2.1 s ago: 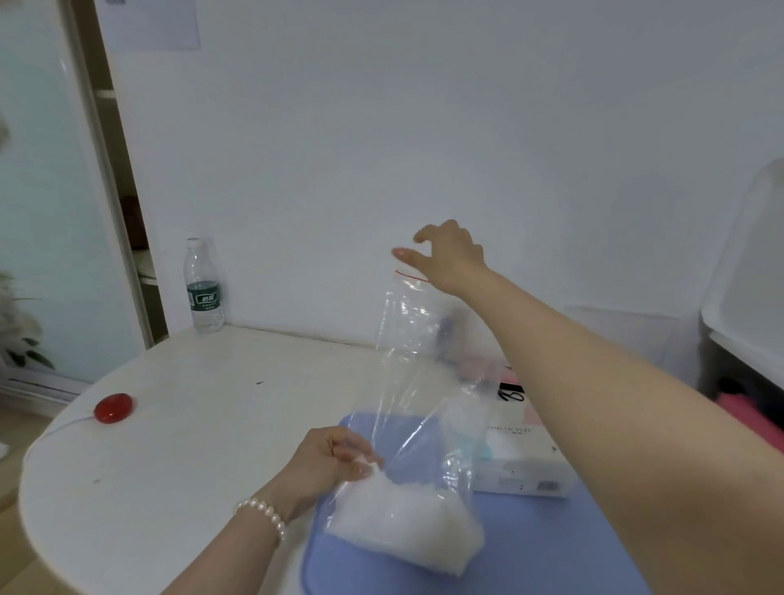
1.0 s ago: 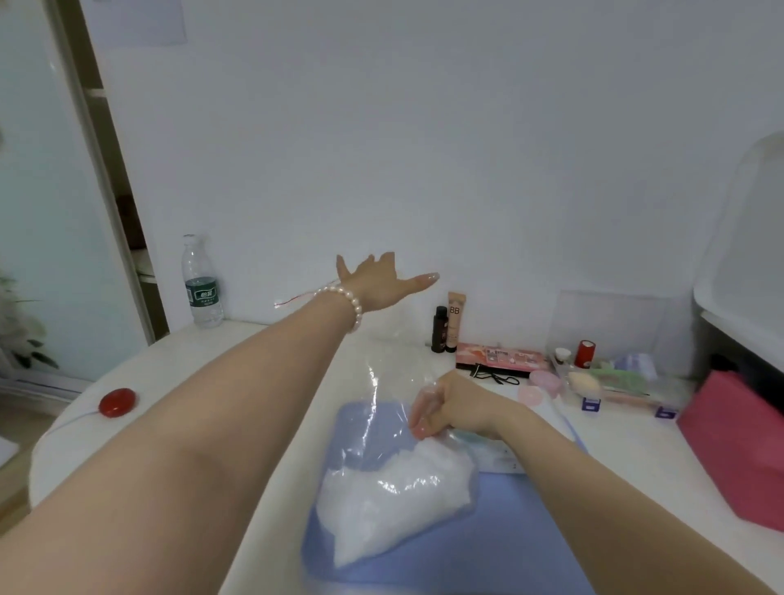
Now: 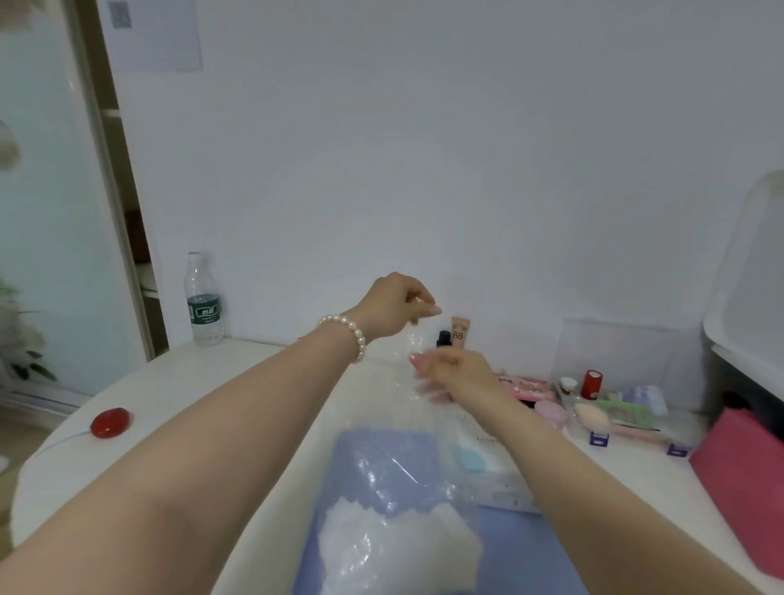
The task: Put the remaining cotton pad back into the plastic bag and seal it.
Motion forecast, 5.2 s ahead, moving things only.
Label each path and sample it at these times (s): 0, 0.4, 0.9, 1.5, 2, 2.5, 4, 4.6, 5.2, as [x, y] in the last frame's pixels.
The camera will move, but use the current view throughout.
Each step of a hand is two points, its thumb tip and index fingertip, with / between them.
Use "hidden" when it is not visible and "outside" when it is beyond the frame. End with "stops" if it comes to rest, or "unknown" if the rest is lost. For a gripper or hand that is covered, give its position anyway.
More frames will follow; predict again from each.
clear zip bag with cotton pads: [392, 472] [411, 455] [385, 353] [391, 379] [387, 384] [384, 402] [400, 457] [399, 458] [403, 463]
left hand: [439, 306]/[429, 307] [374, 318]/[335, 310] [339, 292]/[345, 282] [346, 428]/[352, 424] [361, 447]/[357, 428] [337, 429]/[349, 434] [338, 394]/[338, 396] [338, 398]/[341, 399] [348, 393]/[356, 399]
right hand: [407, 361]/[412, 366] [445, 326]/[442, 331] [452, 256]/[444, 263] [459, 299]/[451, 311] [444, 355]/[436, 367] [430, 456]/[420, 413] [437, 409]/[437, 400] [454, 401]/[457, 410] [380, 398]/[386, 403]

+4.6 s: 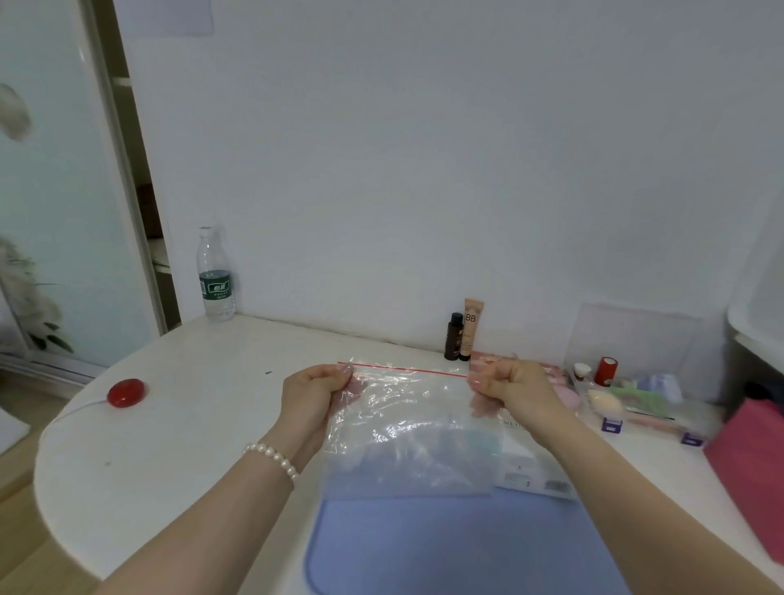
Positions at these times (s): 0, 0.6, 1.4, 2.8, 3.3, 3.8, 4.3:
clear zip bag with cotton pads: [412, 436] [416, 441] [411, 444] [398, 449] stops
left hand: [351, 375]/[354, 376] [362, 370]/[369, 375] [382, 381]/[383, 383] [359, 384]/[361, 384] [342, 371]/[358, 386] [351, 372]/[363, 386] [353, 373]/[361, 388]
right hand: [468, 381]/[472, 391] [394, 376]/[400, 380] [386, 376]/[399, 384] [426, 402]/[434, 408] [441, 407]/[447, 413] [415, 386]/[436, 403] [438, 398]/[447, 407]

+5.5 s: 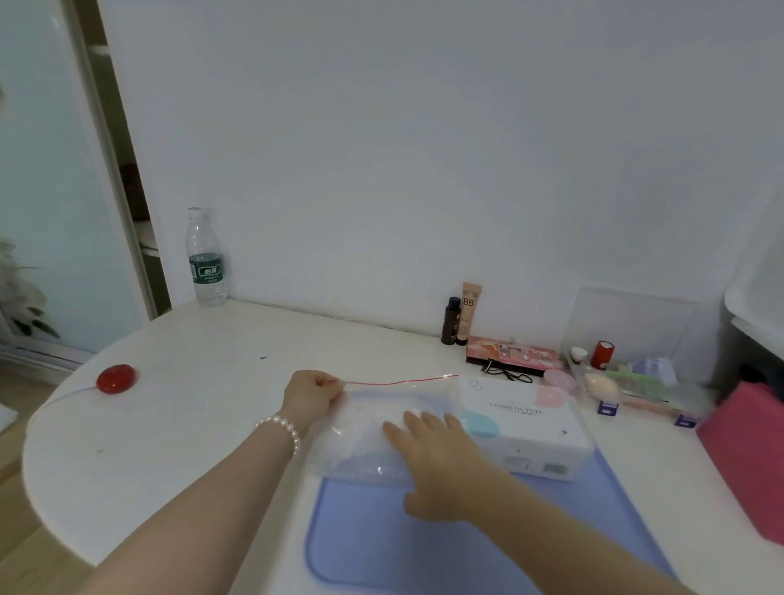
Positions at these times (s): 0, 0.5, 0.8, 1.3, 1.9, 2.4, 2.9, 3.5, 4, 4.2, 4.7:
clear zip bag with cotton pads: [374, 432] [374, 403] [389, 374] [395, 332] [405, 345] [396, 342] [396, 348] stops
white cosmetic puff box: [524, 426] [524, 426] [524, 426] [524, 426] [524, 426] [524, 426] [524, 426] [524, 426] [524, 426] [524, 426] [485, 392]
left hand: [342, 386]/[339, 395] [323, 442]/[343, 377] [345, 397]/[348, 371] [368, 340]/[345, 335] [391, 337]/[384, 320] [413, 358]/[415, 336] [424, 466]/[402, 439] [428, 483]/[409, 425] [438, 468]/[414, 406] [470, 460]/[450, 397] [470, 446]/[445, 381]
right hand: [407, 484]/[388, 416] [418, 386]/[389, 375] [406, 311]/[415, 310] [432, 331]/[448, 319] [436, 351]/[433, 348] [479, 343]/[472, 337] [561, 472]/[582, 406] [561, 511]/[583, 450] [573, 470]/[591, 419] [554, 437]/[565, 401] [516, 425]/[529, 388]

